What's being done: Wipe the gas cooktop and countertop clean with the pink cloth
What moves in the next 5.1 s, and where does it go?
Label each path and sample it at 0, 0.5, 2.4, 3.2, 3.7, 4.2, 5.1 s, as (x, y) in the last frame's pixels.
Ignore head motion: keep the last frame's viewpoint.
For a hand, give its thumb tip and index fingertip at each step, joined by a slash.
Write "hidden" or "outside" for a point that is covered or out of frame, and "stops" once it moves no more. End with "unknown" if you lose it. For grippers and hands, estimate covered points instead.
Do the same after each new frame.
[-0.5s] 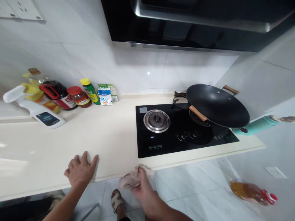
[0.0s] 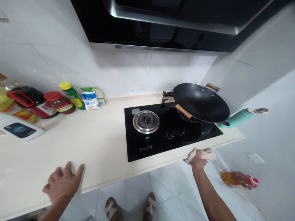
pink cloth: (167, 159) (196, 142) (180, 123) (155, 143) (132, 168) (151, 148) (124, 173)

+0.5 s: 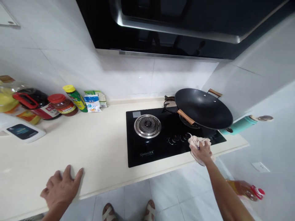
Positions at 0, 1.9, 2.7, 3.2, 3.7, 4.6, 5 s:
pink cloth: (198, 147) (181, 128) (156, 148) (132, 175) (152, 153) (124, 179) (131, 178)
right hand: (189, 144)/(195, 143) (178, 128)/(180, 125) (149, 154)/(151, 150) (132, 169)/(132, 169) (170, 144)/(171, 141) (130, 176)/(128, 167) (137, 163)/(132, 165)

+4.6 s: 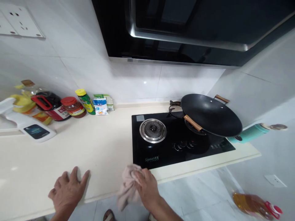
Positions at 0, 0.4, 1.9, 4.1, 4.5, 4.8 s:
pink cloth: (130, 184) (138, 183) (181, 137) hidden (185, 134) (176, 130)
right hand: (135, 180)/(134, 172) (144, 168)/(139, 170) (180, 135)/(183, 133) unknown

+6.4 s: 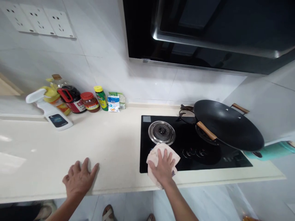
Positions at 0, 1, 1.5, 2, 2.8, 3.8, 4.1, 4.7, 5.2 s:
pink cloth: (162, 162) (178, 165) (220, 175) (147, 178) (198, 179) (168, 162) (134, 168) (129, 177) (132, 180)
right hand: (152, 160)/(159, 150) (174, 169)/(175, 160) (215, 171)/(223, 170) (136, 196)/(142, 180) (193, 188)/(194, 182) (161, 162)/(166, 155) (122, 176)/(127, 162) (167, 158)/(172, 153) (165, 157)/(171, 153)

